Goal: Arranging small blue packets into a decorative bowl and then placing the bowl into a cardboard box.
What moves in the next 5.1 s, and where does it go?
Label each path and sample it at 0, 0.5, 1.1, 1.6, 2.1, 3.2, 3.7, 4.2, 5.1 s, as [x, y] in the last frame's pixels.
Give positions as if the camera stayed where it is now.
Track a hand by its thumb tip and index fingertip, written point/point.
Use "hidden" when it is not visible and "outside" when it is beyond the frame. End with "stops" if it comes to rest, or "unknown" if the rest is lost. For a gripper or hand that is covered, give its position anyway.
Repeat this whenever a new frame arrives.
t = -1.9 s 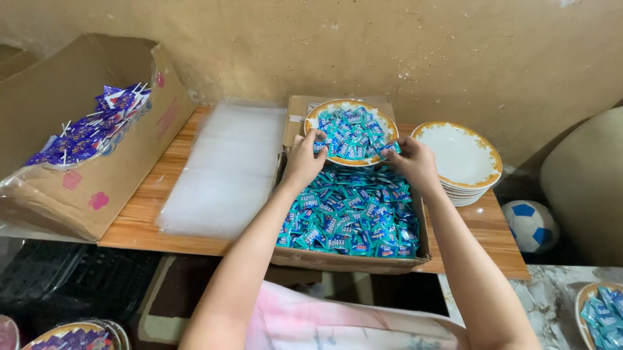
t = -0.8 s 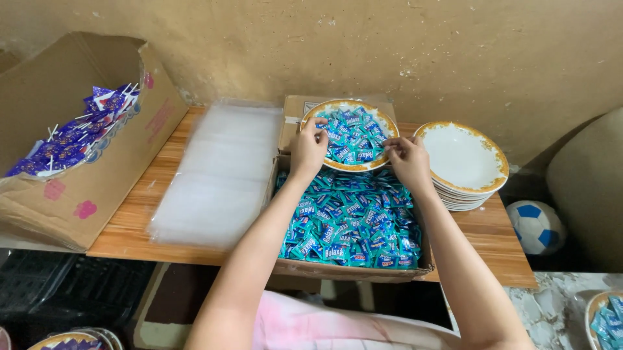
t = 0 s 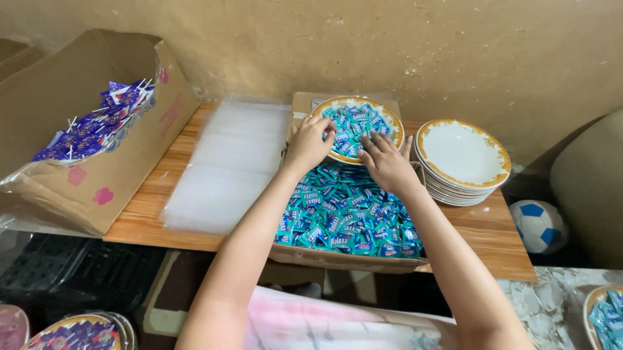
small blue candy packet: hidden hidden hidden hidden hidden [314, 207] [312, 209] [324, 151] hidden
small blue candy packet: hidden hidden hidden hidden [391, 196] [384, 198] [396, 191] [394, 143] hidden
left hand: [334, 133]/[334, 133] [325, 246]/[322, 195] [320, 221]/[325, 188] [313, 204]/[325, 195] [321, 196]/[331, 188] [312, 215]/[317, 202] [308, 222]/[313, 207] [323, 158]/[325, 149] [328, 143]/[344, 136]
right hand: [359, 151]/[362, 137] [374, 215]/[385, 206] [364, 226]/[364, 200] [374, 206]/[371, 199] [383, 200]/[384, 195] [386, 202]/[384, 190] [390, 195]/[385, 188] [388, 149]/[391, 140] [378, 155]/[373, 143]

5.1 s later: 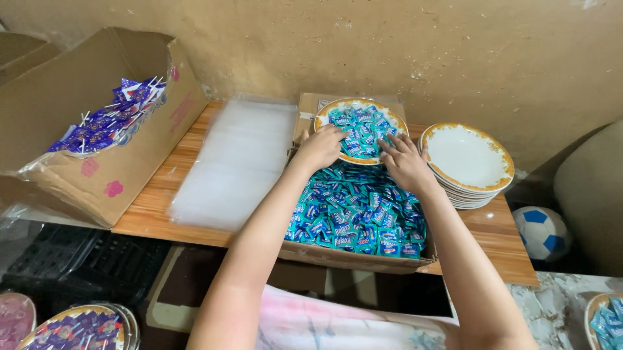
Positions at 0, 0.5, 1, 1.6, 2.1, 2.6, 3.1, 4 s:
small blue candy packet: hidden hidden hidden hidden [328, 175] [332, 150] [342, 124] hidden
small blue candy packet: hidden hidden hidden hidden [392, 193] [397, 183] [402, 178] [396, 142]
left hand: [334, 140]/[350, 135] [325, 191]/[320, 182] [341, 226]/[337, 193] [327, 199]/[342, 181] [328, 185]/[335, 176] [323, 142]/[327, 132] [333, 123]/[339, 121] [315, 151]/[323, 143]
right hand: [382, 153]/[377, 141] [390, 184]/[393, 174] [359, 230]/[355, 201] [381, 205]/[375, 192] [383, 203]/[382, 181] [385, 189]/[386, 175] [392, 181]/[395, 167] [388, 141]/[390, 135]

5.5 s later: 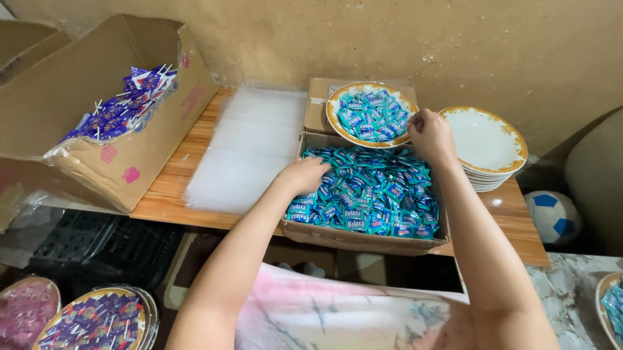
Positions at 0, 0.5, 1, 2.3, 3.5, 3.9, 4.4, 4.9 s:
small blue candy packet: hidden hidden hidden [351, 184] [348, 144] [354, 108] [355, 109] hidden
small blue candy packet: hidden hidden hidden [407, 173] [406, 146] [407, 126] [398, 119] hidden
left hand: [321, 176]/[329, 169] [352, 217]/[357, 177] [342, 187]/[352, 180] [347, 194]/[349, 180] [348, 147]/[353, 136] [355, 117]/[358, 101] [357, 118]/[358, 106] [374, 138]/[368, 124]
right hand: [409, 127]/[412, 124] [376, 221]/[373, 177] [384, 197]/[380, 187] [398, 177]/[397, 165] [414, 152]/[415, 139] [399, 130]/[399, 119] [394, 115]/[398, 112] [375, 138]/[374, 130]

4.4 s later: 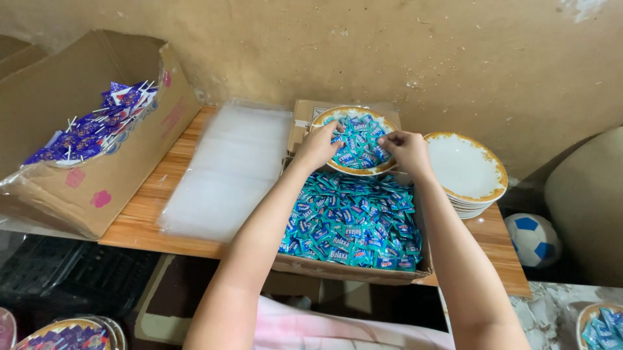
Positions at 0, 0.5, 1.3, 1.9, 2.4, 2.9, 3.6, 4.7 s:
small blue candy packet: hidden hidden hidden hidden hidden [327, 201] [341, 147] hidden
small blue candy packet: hidden hidden hidden hidden hidden [372, 211] [391, 184] hidden
left hand: [342, 144]/[343, 133] [357, 166]/[352, 151] [351, 160]/[350, 147] [335, 244]/[326, 200] [318, 231]/[327, 215] [327, 207]/[332, 193] [336, 150]/[344, 148] [320, 138]/[313, 132]
right hand: [379, 142]/[382, 140] [359, 168]/[358, 158] [373, 158]/[367, 148] [371, 238]/[373, 211] [359, 236]/[355, 221] [369, 213]/[377, 218] [385, 192]/[388, 187] [380, 151]/[382, 134]

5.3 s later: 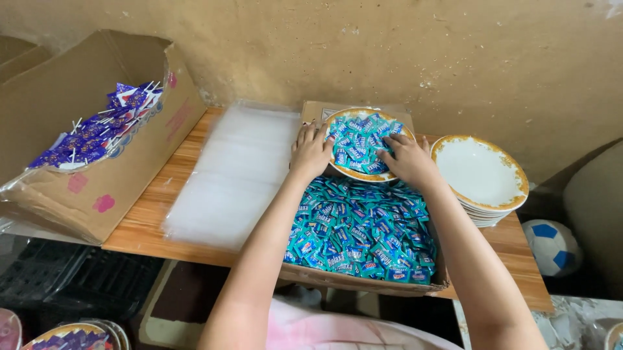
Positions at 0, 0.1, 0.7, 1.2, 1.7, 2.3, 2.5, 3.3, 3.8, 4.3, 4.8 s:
left hand: [333, 138]/[327, 126] [333, 138]/[331, 127] [337, 137]/[335, 126] [366, 171]/[360, 155] [346, 160]/[356, 145] [357, 170]/[355, 156] [352, 164]/[354, 151] [345, 247]/[346, 218] [343, 236]/[349, 226] [335, 206]/[340, 199] [343, 216]/[353, 208]
right hand: [379, 150]/[381, 139] [377, 150]/[379, 138] [383, 148]/[382, 132] [377, 171]/[370, 161] [383, 162]/[372, 152] [389, 164]/[376, 159] [393, 165]/[381, 157] [382, 278]/[382, 241] [379, 247]/[375, 228] [381, 211]/[386, 197] [374, 205]/[377, 185]

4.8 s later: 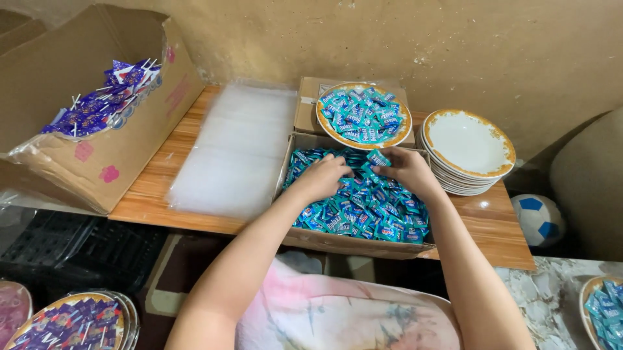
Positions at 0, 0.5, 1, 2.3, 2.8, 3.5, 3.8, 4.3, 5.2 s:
small blue candy packet: [378, 159] [392, 124] [395, 122] hidden hidden hidden hidden hidden hidden
small blue candy packet: hidden [340, 152] [337, 132] hidden hidden hidden hidden hidden hidden
left hand: [341, 184]/[350, 176] [342, 158]/[346, 152] [336, 138]/[335, 124] [332, 152]/[331, 143] [328, 207]/[330, 184] [312, 178]/[326, 167] [316, 189]/[326, 179] [316, 185]/[322, 169] [322, 179]/[332, 169]
right hand: [371, 171]/[374, 153] [392, 129]/[394, 120] [398, 122]/[397, 115] [390, 162]/[387, 151] [366, 229]/[356, 187] [371, 190]/[363, 186] [377, 188]/[370, 178] [404, 179]/[394, 172] [379, 196]/[373, 183]

